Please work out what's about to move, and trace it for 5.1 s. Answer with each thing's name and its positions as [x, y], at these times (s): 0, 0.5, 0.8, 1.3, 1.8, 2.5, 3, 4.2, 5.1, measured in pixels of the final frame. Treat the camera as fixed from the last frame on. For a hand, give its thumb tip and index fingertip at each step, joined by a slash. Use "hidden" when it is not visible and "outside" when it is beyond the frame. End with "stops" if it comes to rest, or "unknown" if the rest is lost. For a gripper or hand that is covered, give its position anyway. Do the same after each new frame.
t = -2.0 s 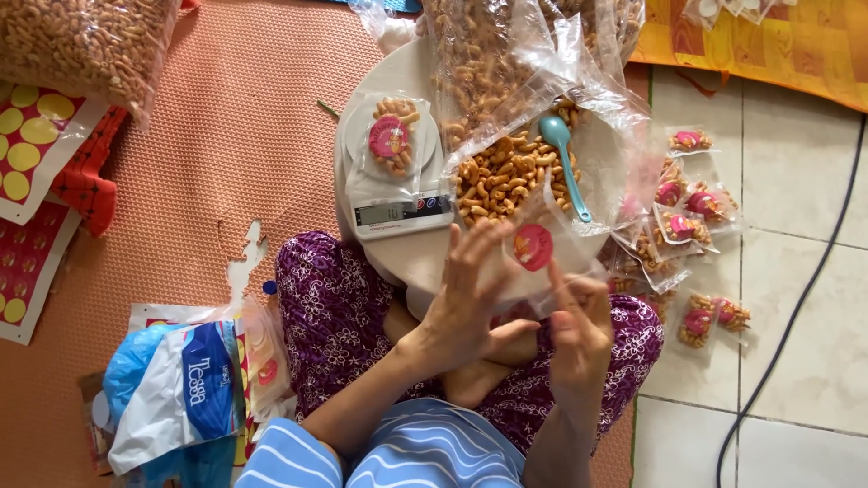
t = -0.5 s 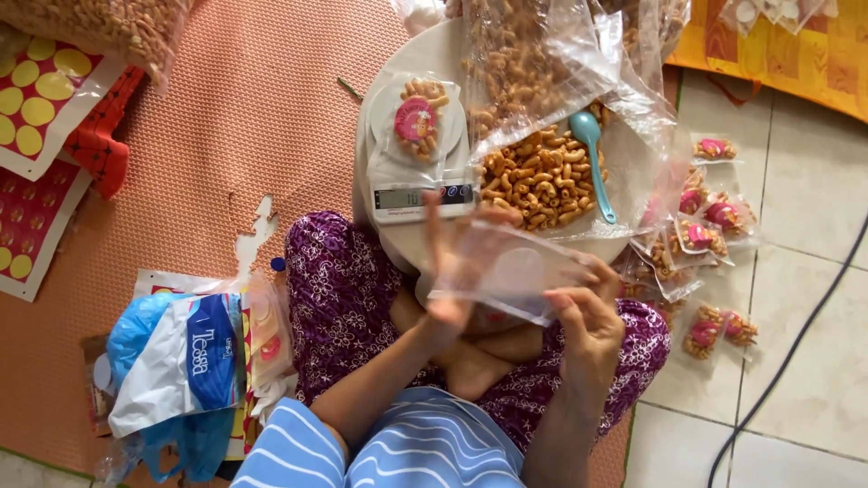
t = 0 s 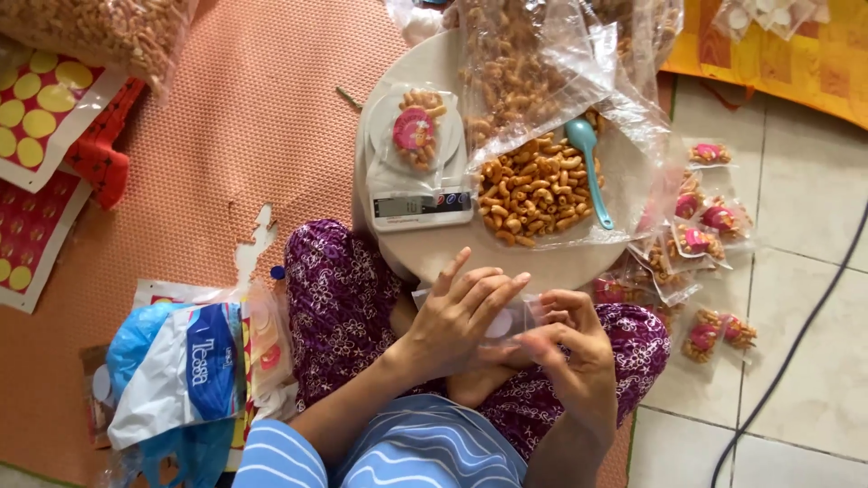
filled snack packet with pink label: [415, 133] [415, 133] [415, 133] [415, 133] [425, 131] [713, 212] [706, 210] stops
small clear pouch with pink label: [499, 321] [506, 329] [507, 333] [479, 314] [427, 282] [487, 288] [492, 272] [501, 282] [485, 267]
teal plastic spoon: [589, 161] [589, 161] [589, 161] [589, 161] [589, 161] [589, 161] [589, 161] [589, 161] [638, 142]
left hand: [526, 338]/[521, 271] [512, 345]/[523, 282] [514, 342]/[528, 288] [496, 323]/[488, 270] [459, 302]/[424, 238] [518, 320]/[492, 237] [523, 294]/[499, 217] [517, 308]/[512, 244] [512, 283]/[496, 227]
right hand: [533, 346]/[521, 342] [550, 350]/[519, 335] [524, 351]/[516, 334] [511, 322]/[500, 308] [440, 184]/[449, 187] [713, 253]/[721, 251] [626, 264]/[610, 267] [601, 253]/[611, 241] [670, 160]/[662, 148]

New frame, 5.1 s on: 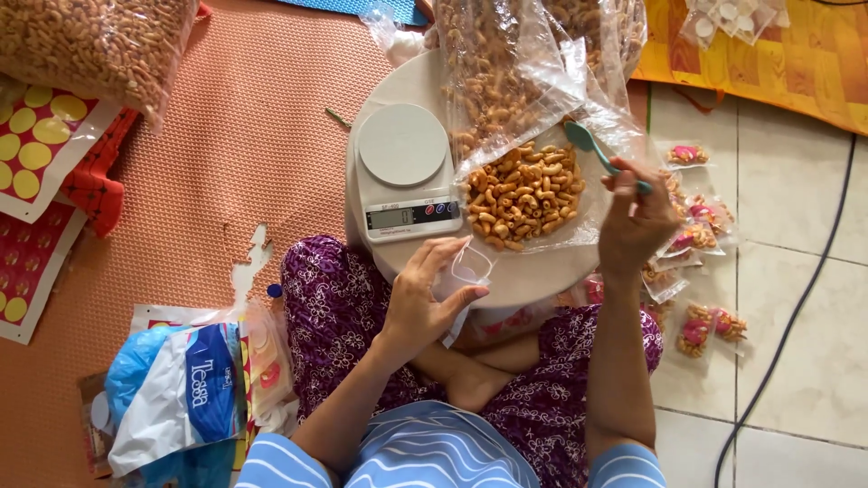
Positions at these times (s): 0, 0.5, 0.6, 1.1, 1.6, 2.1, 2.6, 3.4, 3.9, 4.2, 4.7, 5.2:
small clear pouch with pink label: [462, 278] [473, 259] [474, 252] [493, 228] [493, 227] [477, 234] [475, 237] [498, 219] [504, 215] [501, 222] [505, 243] [509, 245]
teal plastic spoon: [597, 153] [585, 166] [583, 165] [598, 150] [565, 197] [546, 207] [596, 171] [583, 158] [602, 169] [563, 193] [533, 249] [527, 262]
left hand: [489, 292]/[471, 239] [502, 277]/[476, 217] [505, 269]/[479, 213] [526, 238]/[496, 187] [531, 240]/[492, 184] [518, 247]/[475, 189] [516, 251]/[474, 191] [530, 232]/[494, 177] [528, 227]/[491, 170] [537, 233]/[498, 174] [544, 262]/[509, 195] [544, 271]/[507, 189]
right hand: [628, 168]/[620, 158] [638, 157]/[636, 141] [638, 154]/[635, 139] [678, 123]/[670, 108] [612, 176]/[598, 154] [600, 203]/[589, 196] [641, 172]/[631, 160] [657, 149]/[649, 135] [685, 138]/[675, 116] [611, 165]/[594, 139] [525, 258]/[510, 236] [562, 278]/[548, 259]

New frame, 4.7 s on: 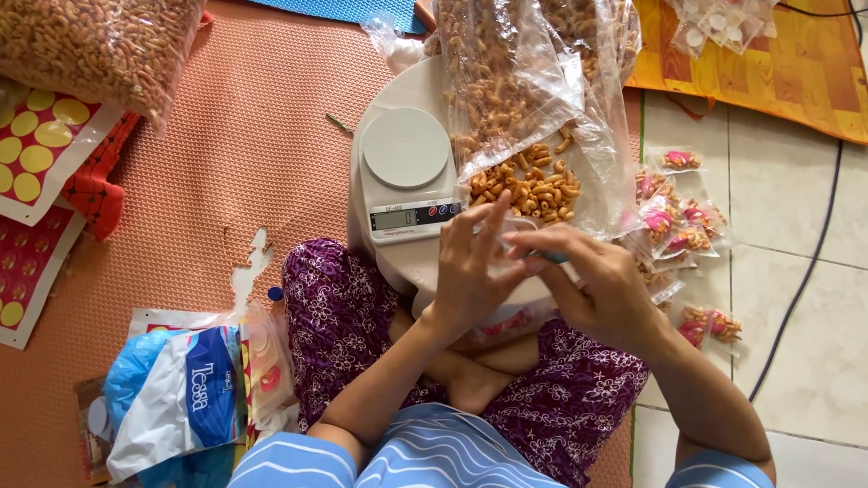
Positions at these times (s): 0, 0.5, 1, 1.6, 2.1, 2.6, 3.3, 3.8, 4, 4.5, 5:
small clear pouch with pink label: [507, 247] [511, 249] [489, 240] [478, 246] [492, 249] [489, 243] [499, 231] [497, 234] [495, 234] [492, 239] [490, 240]
teal plastic spoon: [538, 251] [534, 263] [638, 196] [579, 172] [589, 163] [566, 168] [587, 175] [561, 204] [564, 205] [564, 216] [566, 193]
left hand: [545, 265]/[511, 200] [545, 274]/[510, 194] [529, 274]/[479, 192] [522, 280]/[469, 192] [531, 283]/[483, 198] [523, 262]/[484, 196] [525, 246]/[489, 191] [537, 247]/[485, 187] [537, 245]/[485, 181] [545, 252]/[499, 184] [520, 245]/[486, 191]
right hand: [529, 261]/[515, 239] [566, 280]/[552, 262] [711, 229]/[702, 215] [610, 192]/[601, 188] [621, 178]/[612, 176] [625, 167]/[619, 155] [668, 150]/[660, 134] [610, 190]/[598, 167] [616, 205]/[609, 179] [632, 219]/[616, 206] [626, 188]/[613, 181]

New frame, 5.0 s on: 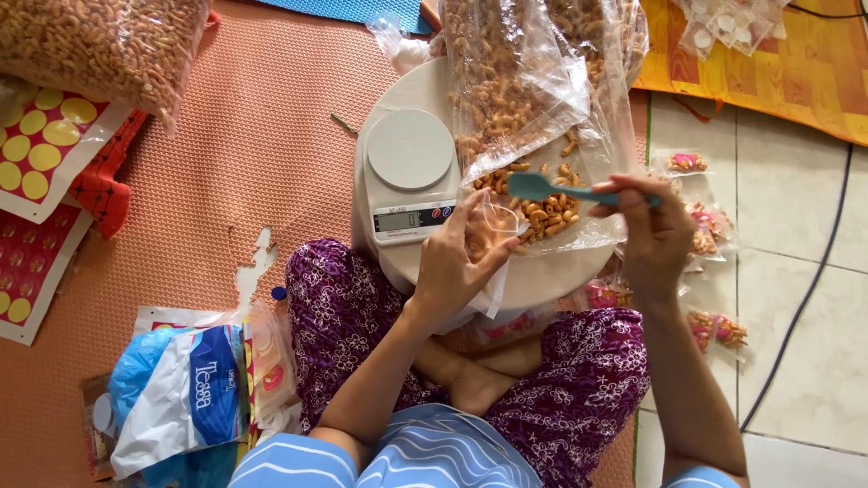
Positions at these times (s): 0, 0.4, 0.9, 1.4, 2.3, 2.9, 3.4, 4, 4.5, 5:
small clear pouch with pink label: [490, 239] [481, 246] [482, 247] [483, 248] [496, 239] [502, 238] [507, 245] [506, 258] [485, 242] [497, 257]
teal plastic spoon: [567, 191] [599, 158] [577, 163] [566, 174] [552, 178] [583, 186] [542, 216] [556, 251] [619, 192] [560, 176]
left hand: [520, 244]/[486, 189] [511, 250]/[476, 194] [509, 256]/[477, 200] [512, 255]/[479, 199] [516, 251]/[486, 195] [522, 249]/[486, 193] [542, 266]/[505, 195] [549, 258]/[504, 191] [541, 262]/[472, 181] [482, 241]/[470, 177]
right hand: [627, 187]/[614, 179] [633, 173]/[623, 165] [632, 163]/[624, 152] [628, 165]/[618, 154] [612, 168]/[605, 153] [665, 145]/[653, 122] [571, 188]/[557, 154] [596, 248]/[586, 214] [687, 224]/[679, 209] [548, 266]/[562, 225]

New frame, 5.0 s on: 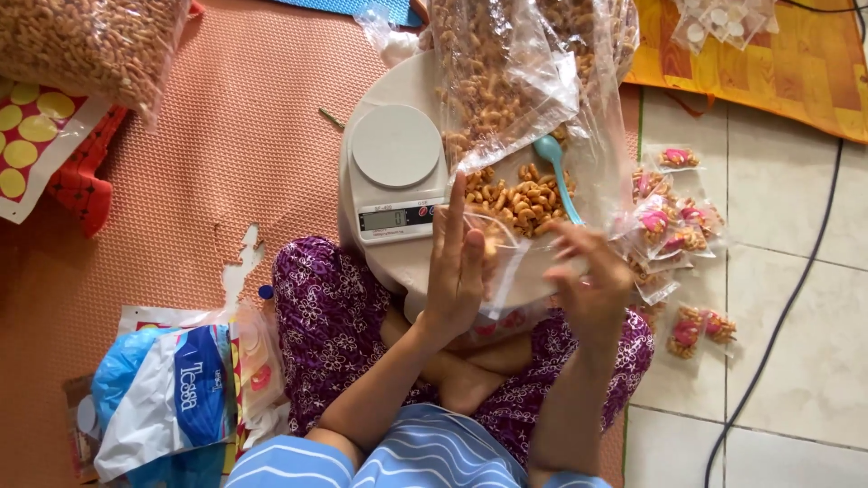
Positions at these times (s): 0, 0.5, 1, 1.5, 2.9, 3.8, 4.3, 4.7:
small clear pouch with pink label: [494, 255] [503, 284] [507, 289] [494, 288] [500, 303] [511, 321] [506, 326] [507, 329]
left hand: [479, 239]/[466, 173] [511, 240]/[511, 232] [532, 263]/[527, 256] [491, 240]/[504, 251] [510, 299]/[506, 297] [517, 312]/[514, 300] [510, 318]/[513, 301] [510, 320]/[507, 309]
right hand: [547, 262]/[560, 220] [521, 267]/[520, 251] [534, 264]/[536, 256] [524, 279]/[525, 283] [510, 310]/[511, 309] [523, 322]/[523, 317] [519, 322]/[517, 315] [525, 329]/[521, 321]

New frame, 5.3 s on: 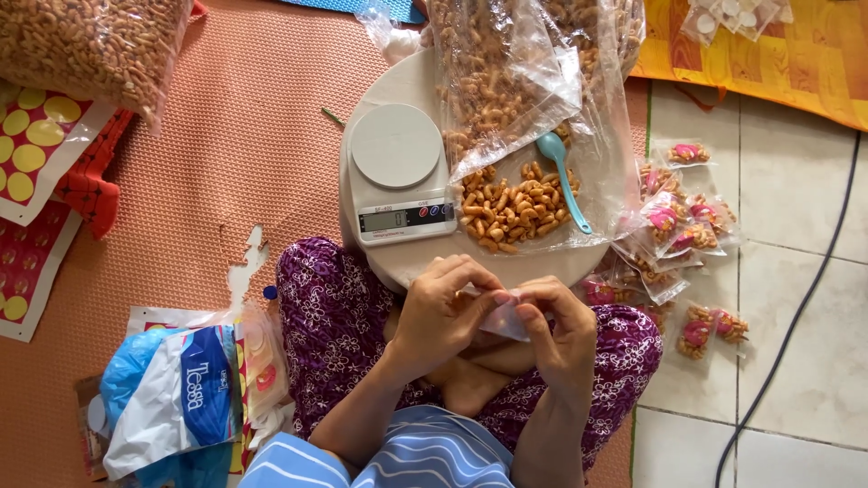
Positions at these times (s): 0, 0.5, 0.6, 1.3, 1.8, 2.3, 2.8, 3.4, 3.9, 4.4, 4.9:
small clear pouch with pink label: [503, 316] [482, 323] [474, 326] [498, 380] [648, 294] [661, 220] stops
small clear pouch with pink label: hidden hidden hidden hidden hidden hidden hidden [486, 290] [480, 357] [476, 343] [470, 349]
left hand: [509, 297]/[502, 298] [468, 305]/[462, 314] [457, 306]/[452, 313] [489, 355]/[482, 355] [526, 344]/[531, 334] [490, 309]/[483, 304] [484, 357]/[491, 342] [473, 302]/[463, 253] [453, 383]/[521, 296] [463, 352]/[516, 301] [457, 338]/[513, 302]
right hand: [514, 299]/[511, 305] [464, 317]/[464, 320] [455, 324]/[458, 324] [487, 394]/[485, 381] [673, 304]/[675, 304] [681, 285]/[697, 277] [696, 302]/[714, 288] [556, 299]/[584, 232] [507, 362]/[512, 348] [500, 330]/[508, 305] [496, 332]/[508, 320]

